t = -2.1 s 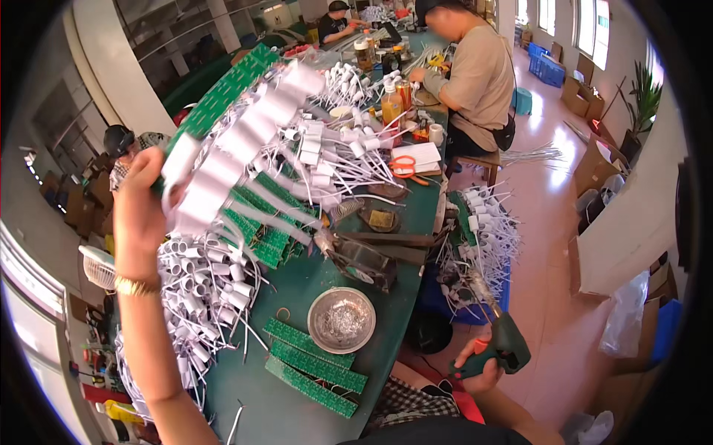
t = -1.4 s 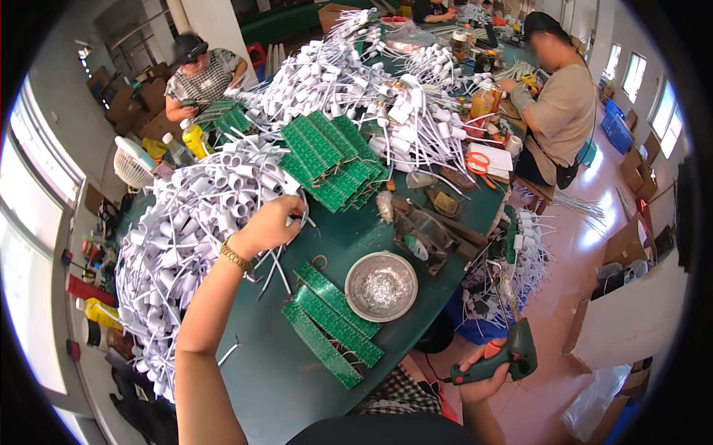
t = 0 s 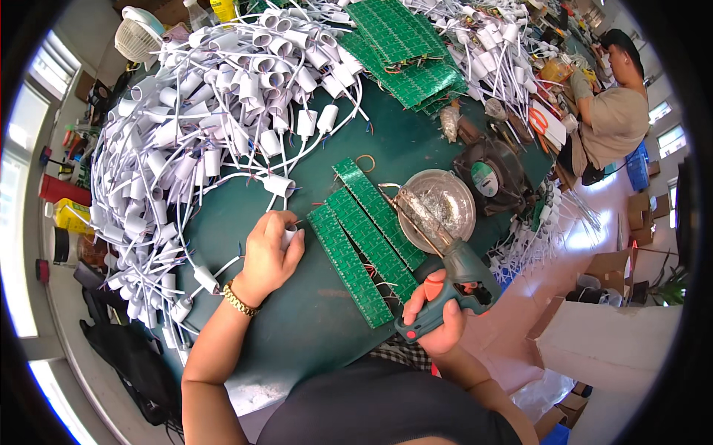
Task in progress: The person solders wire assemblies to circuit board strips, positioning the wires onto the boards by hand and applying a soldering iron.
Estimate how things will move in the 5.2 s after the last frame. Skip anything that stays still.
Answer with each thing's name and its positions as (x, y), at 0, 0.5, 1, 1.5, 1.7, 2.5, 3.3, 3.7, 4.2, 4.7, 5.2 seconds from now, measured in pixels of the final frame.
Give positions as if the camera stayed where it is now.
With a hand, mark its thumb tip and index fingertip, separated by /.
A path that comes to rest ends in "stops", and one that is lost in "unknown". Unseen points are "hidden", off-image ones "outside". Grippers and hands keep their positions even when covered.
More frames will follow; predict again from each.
green soldering gun: (462, 270) (438, 251) (413, 278) (401, 270) (400, 267) (426, 253) (447, 246) (437, 247) (411, 257) stops
right hand: (455, 303)/(435, 273) (432, 282)/(412, 259) (392, 314)/(390, 302) (389, 304)/(385, 290) (388, 301)/(384, 288) (416, 288)/(402, 269) (470, 255)/(432, 257) (433, 289)/(410, 262) (403, 296)/(390, 273) (403, 295)/(391, 271) (399, 299)/(392, 275)

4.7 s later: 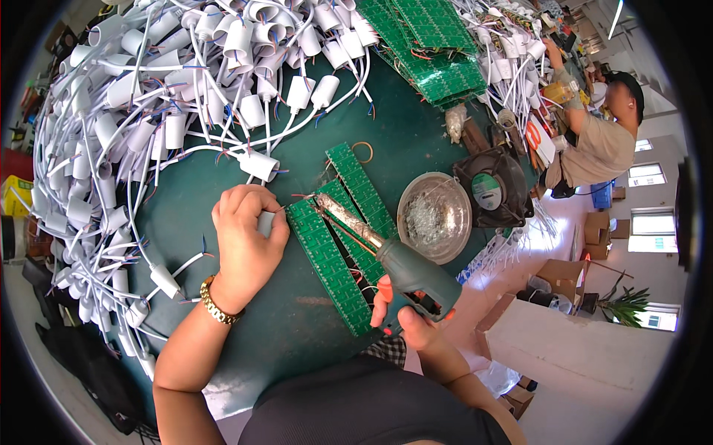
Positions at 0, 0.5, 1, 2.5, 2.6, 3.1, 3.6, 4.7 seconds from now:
green soldering gun: (408, 268) (405, 269) (411, 273) (395, 288) (391, 288) (391, 291) (423, 275) (415, 267)
white socket with wire: (265, 224) (267, 229) (262, 230) (272, 238) (273, 237) (273, 236) (274, 237) (259, 220)
left hand: (277, 217)/(273, 210) (276, 222)/(277, 218) (272, 228)/(270, 225) (275, 235)/(277, 231) (275, 235)/(277, 231) (273, 235)/(275, 231) (274, 233)/(276, 231) (260, 181)/(277, 164)
right hand: (399, 311)/(383, 281) (393, 314)/(383, 285) (413, 321)/(382, 284) (386, 340)/(369, 301) (383, 336)/(370, 302) (384, 334)/(372, 318) (425, 317)/(390, 289) (414, 304)/(384, 274)

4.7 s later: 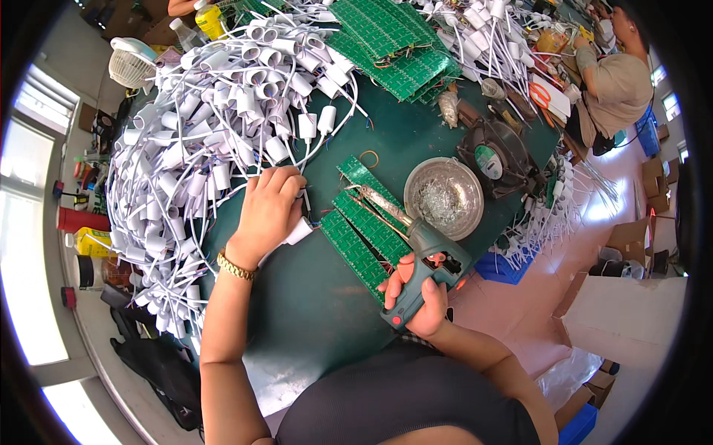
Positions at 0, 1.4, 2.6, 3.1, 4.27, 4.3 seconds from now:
green soldering gun: (430, 246) (422, 256) (423, 299) (432, 290) (420, 280) (419, 281)
white socket with wire: (281, 187) (309, 244) (312, 247) stops
left hand: (294, 201)/(301, 185) (320, 246)/(318, 241) stops
right hand: (432, 280)/(405, 257) (410, 298)/(397, 267) (406, 335)/(405, 325) (410, 333)/(405, 304) (412, 324)/(400, 290) (410, 324)/(398, 290)

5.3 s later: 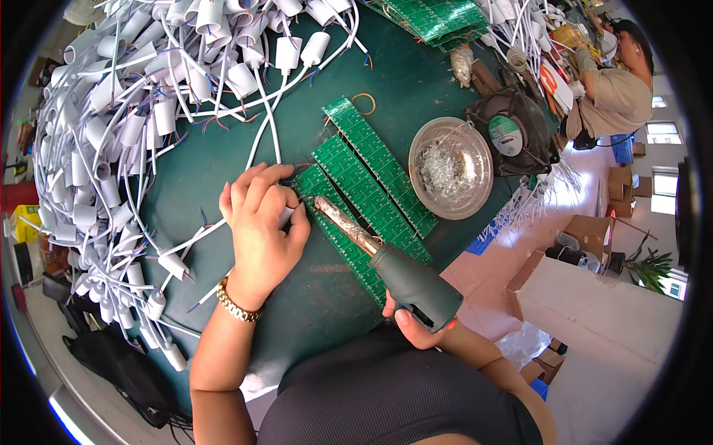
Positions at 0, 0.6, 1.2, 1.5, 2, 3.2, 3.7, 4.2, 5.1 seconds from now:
green soldering gun: (404, 278) (451, 256) (438, 254) (438, 251) (439, 249) (406, 284) (407, 288) (436, 285) (412, 292)
white socket with wire: (284, 216) (287, 213) (266, 183) stops
white socket with wire: (174, 265) (174, 265) (174, 265) (198, 284) (271, 329) hidden (289, 230) stops
left hand: (294, 210)/(291, 205) (292, 208)/(290, 205) (234, 259)/(239, 241) (179, 281)/(185, 262) (291, 329)/(277, 321) unknown
right hand: (386, 315)/(388, 293) (429, 304)/(415, 264) (429, 298)/(409, 264) (430, 298)/(410, 265) (426, 296)/(412, 267) (386, 321)/(387, 305) (387, 320)/(386, 304) (404, 319)/(404, 281) (384, 326)/(385, 311)

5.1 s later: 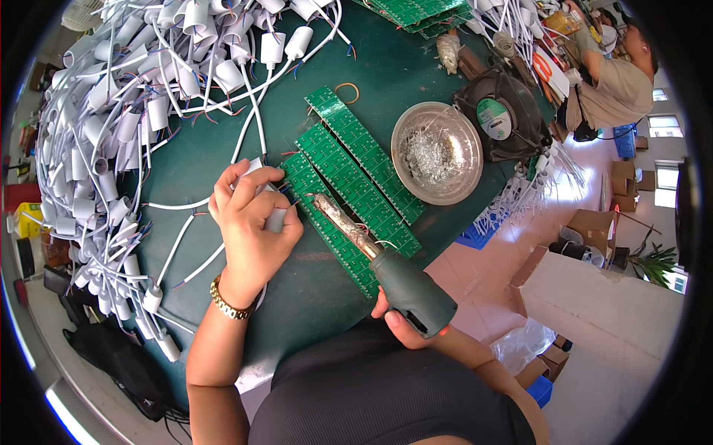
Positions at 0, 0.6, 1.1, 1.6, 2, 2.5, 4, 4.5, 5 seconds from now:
green soldering gun: (403, 283) (394, 281) (398, 281) (453, 245) (422, 216) (418, 224) (424, 242) (432, 253) (429, 273)
white socket with wire: hidden hidden hidden hidden hidden hidden (38, 201) (276, 224) (288, 232)
right hand: (375, 318)/(376, 302) (373, 316)/(373, 298) (375, 316)/(374, 297) (438, 292)/(416, 255) (411, 262)/(384, 235) (400, 272)/(382, 237) (396, 289)/(385, 246) (397, 299)/(391, 254) (402, 320)/(391, 278)

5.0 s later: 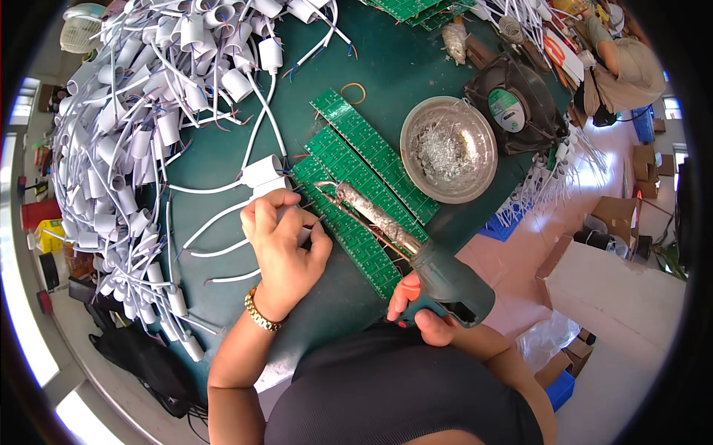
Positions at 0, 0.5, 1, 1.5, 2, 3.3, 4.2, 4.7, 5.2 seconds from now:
green soldering gun: (443, 274) (429, 294) (429, 290) (442, 291) (427, 288) (440, 288) (448, 280) (443, 274) (446, 272)
right hand: (416, 321)/(405, 279) (405, 323)/(403, 309) (404, 321)/(405, 306) (414, 320)/(408, 290) (404, 323)/(399, 290) (418, 322)/(408, 294) (419, 314)/(414, 284) (418, 306)/(415, 290) (426, 299)/(424, 277)

